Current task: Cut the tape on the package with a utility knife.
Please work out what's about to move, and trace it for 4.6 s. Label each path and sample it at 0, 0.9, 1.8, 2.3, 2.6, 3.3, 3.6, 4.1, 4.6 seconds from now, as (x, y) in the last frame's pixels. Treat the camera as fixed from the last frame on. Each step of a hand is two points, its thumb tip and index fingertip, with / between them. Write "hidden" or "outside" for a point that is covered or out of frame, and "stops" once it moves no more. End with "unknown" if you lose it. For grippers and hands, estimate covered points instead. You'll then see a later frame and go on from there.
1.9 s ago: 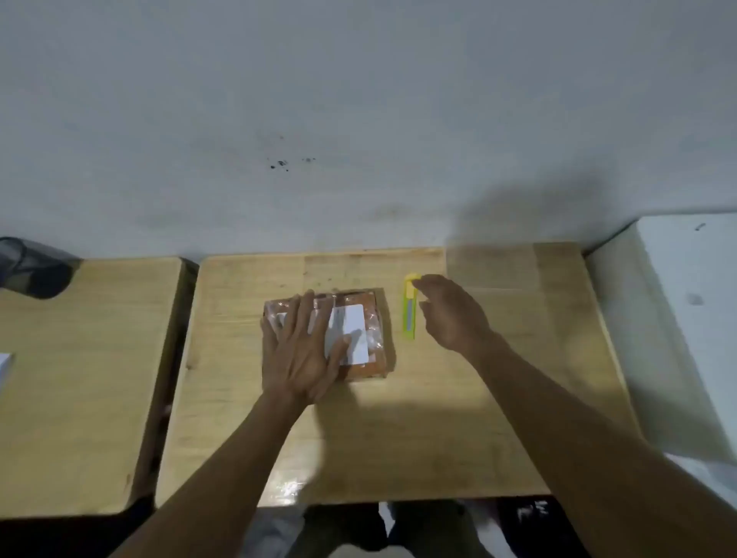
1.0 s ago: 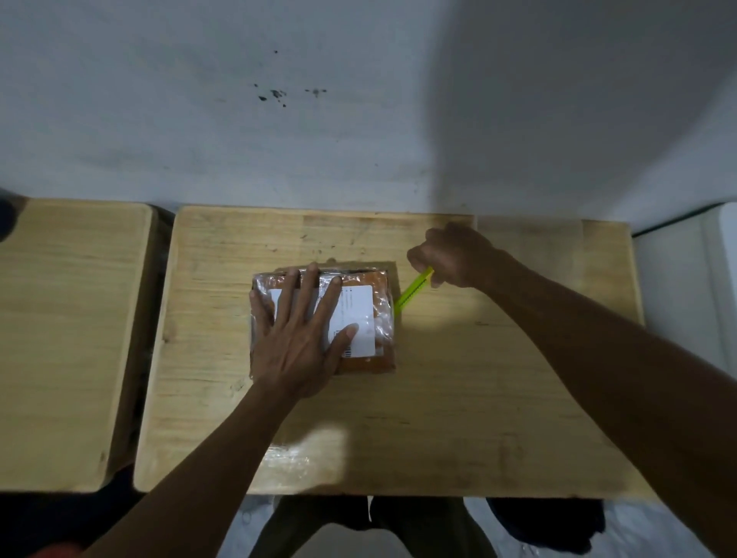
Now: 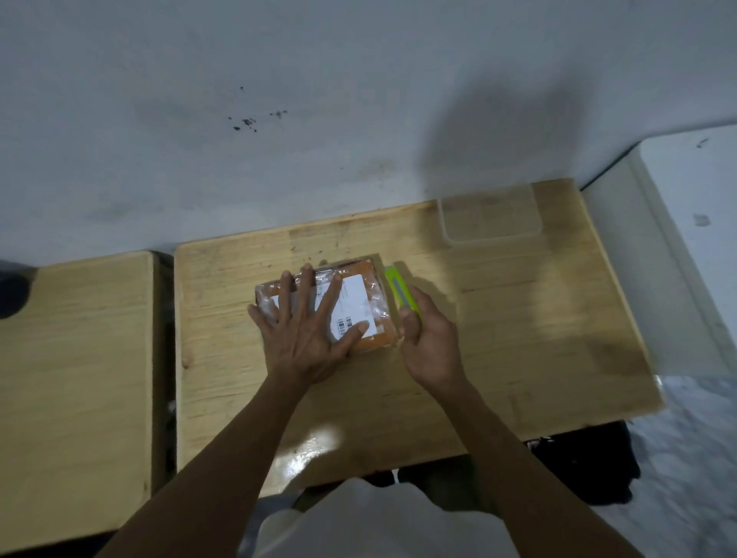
yellow-green utility knife: (404, 295) (402, 286) (388, 279) (383, 286) (384, 296) (395, 332) (399, 351) (421, 353) (347, 267)
left hand: (361, 322)/(332, 275) (355, 322)/(333, 277) (356, 323)/(333, 279) (356, 321)/(332, 277) (356, 320)/(331, 276) (355, 320)/(331, 277) (354, 319)/(332, 278) (354, 322)/(331, 280) (340, 329)/(297, 300)
right hand: (409, 306)/(406, 282) (400, 303)/(407, 267) (385, 306)/(392, 259) (384, 320)/(390, 270) (387, 324)/(393, 279) (398, 357)/(404, 315) (402, 379)/(410, 331) (423, 370)/(418, 334) (354, 281)/(354, 264)

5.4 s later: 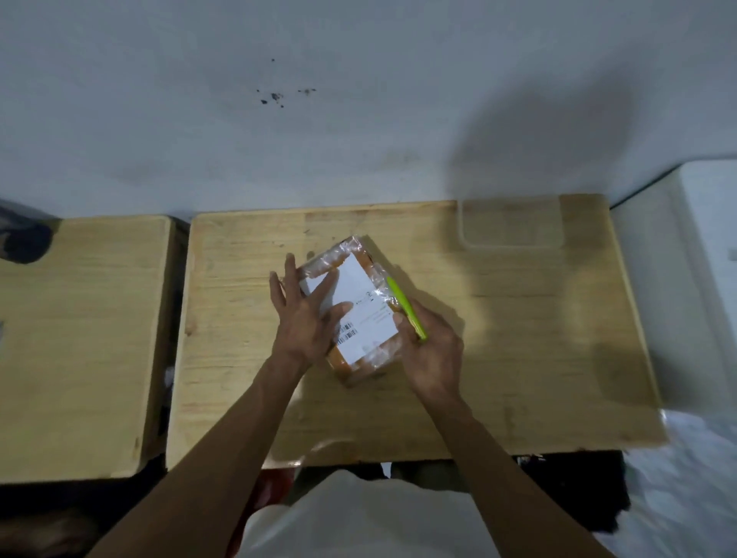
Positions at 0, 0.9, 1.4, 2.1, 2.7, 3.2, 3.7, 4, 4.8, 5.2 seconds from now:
yellow-green utility knife: (407, 308) (390, 272) (387, 269) (391, 290) (394, 299) (394, 297) (390, 299) (390, 303) (406, 361) (412, 377)
right hand: (400, 316)/(401, 301) (392, 290)/(396, 259) (393, 293)/(395, 256) (397, 319)/(404, 281) (399, 329)/(402, 295) (397, 323)/(404, 286) (394, 327)/(404, 288) (397, 333)/(405, 295) (411, 388)/(414, 357) (418, 397)/(423, 366)

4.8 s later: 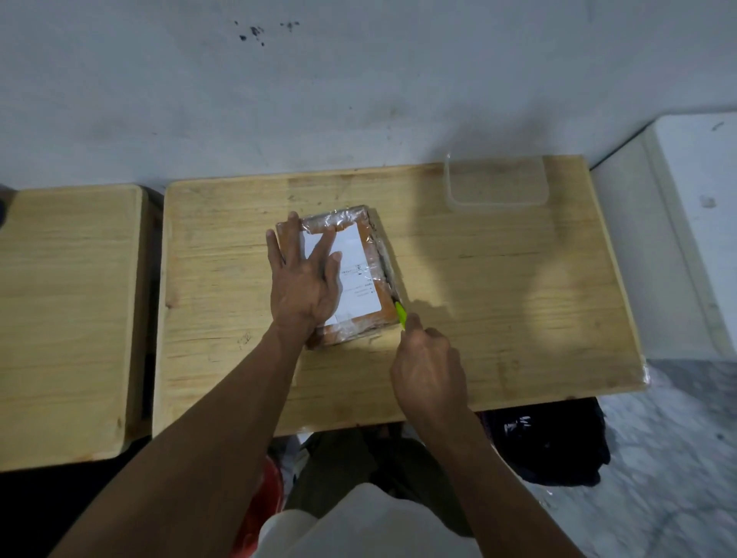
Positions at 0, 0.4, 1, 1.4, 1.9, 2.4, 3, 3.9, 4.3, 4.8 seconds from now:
yellow-green utility knife: (402, 315) (409, 330) (416, 295) (353, 216) (339, 211) (400, 256) (399, 250) stops
left hand: (331, 252)/(327, 226) (331, 254)/(327, 230) (314, 277)/(304, 255) (347, 276)/(323, 243) (353, 294)/(318, 278) (342, 276)/(320, 246) (336, 271)/(326, 236) stops
right hand: (409, 340)/(409, 311) (416, 348)/(419, 319) (422, 304)/(427, 304) (353, 227)/(352, 213) (339, 220)/(331, 205) (392, 264)/(392, 249) (404, 267)/(406, 230) (398, 274)/(401, 226) (398, 264)/(400, 226) (399, 273)/(400, 230)

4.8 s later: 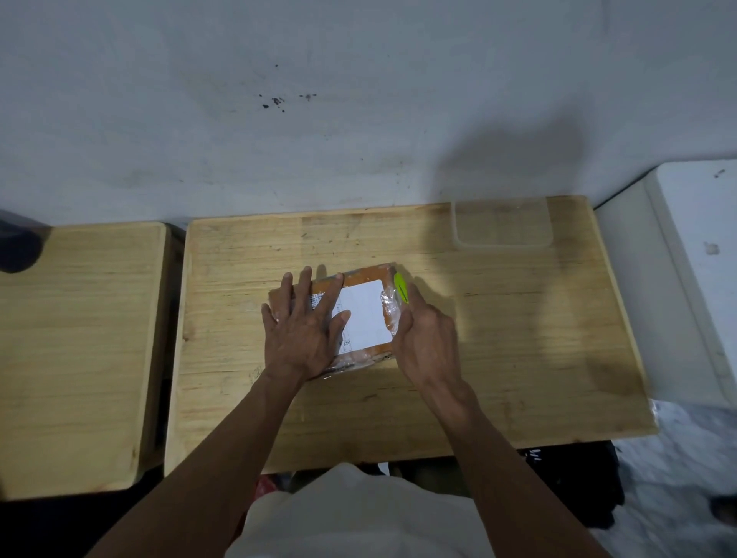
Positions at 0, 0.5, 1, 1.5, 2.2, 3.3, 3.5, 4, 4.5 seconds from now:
yellow-green utility knife: (402, 290) (401, 291) (401, 299) (400, 299) (410, 337) (427, 367) (439, 371) (446, 287) (423, 259)
right hand: (405, 316)/(407, 274) (399, 323)/(407, 274) (405, 328)/(410, 283) (408, 328)/(409, 283) (421, 364)/(415, 327) (438, 388)/(426, 369) (446, 375)/(433, 364) (450, 287)/(444, 284) (426, 275)/(432, 236)

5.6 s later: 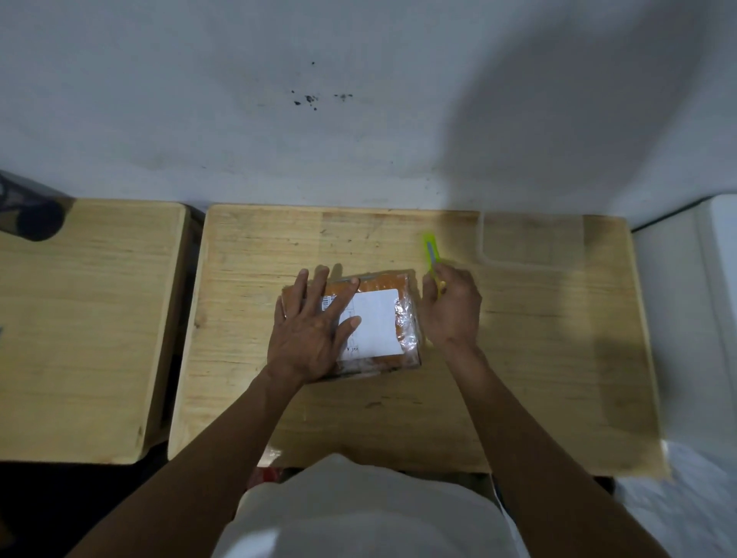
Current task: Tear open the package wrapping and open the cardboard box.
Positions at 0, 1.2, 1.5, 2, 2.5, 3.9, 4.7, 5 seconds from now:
left hand: (353, 318)/(349, 280) (338, 337)/(327, 299) (339, 338)/(327, 299) (339, 338)/(328, 299) (334, 337)/(325, 299) (345, 375)/(312, 307) (310, 373)/(283, 332) (297, 360)/(286, 349)
right hand: (431, 278)/(432, 266) (417, 362)/(415, 361) (422, 366)/(419, 359) (414, 353)/(409, 364) (423, 352)/(415, 367) (419, 345)/(409, 355) (415, 347)/(410, 359) (414, 352)/(412, 366)

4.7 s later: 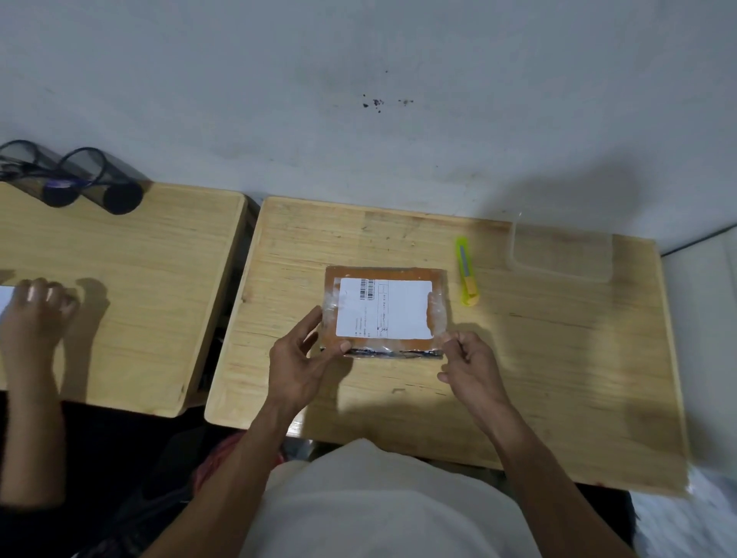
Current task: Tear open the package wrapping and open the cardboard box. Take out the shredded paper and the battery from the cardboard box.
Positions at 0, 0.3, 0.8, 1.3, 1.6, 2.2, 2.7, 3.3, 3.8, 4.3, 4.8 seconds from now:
small cardboard box with white label: (385, 311) (385, 311) (384, 311) (384, 304) (386, 290) (387, 284) (387, 292) stops
left hand: (346, 344)/(325, 306) (335, 332)/(325, 324) (331, 318)/(323, 302) (333, 260)/(319, 244) (344, 212)/(321, 209) (377, 255)/(363, 222) (368, 265)/(360, 242) (360, 271)/(357, 249) (378, 306)/(359, 278) (385, 306)/(357, 270) (378, 303)/(365, 270)
right hand: (444, 331)/(439, 343) (443, 336)/(440, 349) (455, 314)/(453, 314) (456, 281)/(457, 275) (461, 245)/(468, 236) (420, 258)/(440, 226) (413, 267)/(428, 239) (421, 278)/(426, 256) (393, 315)/(413, 275) (399, 317)/(413, 274) (390, 301)/(409, 271)

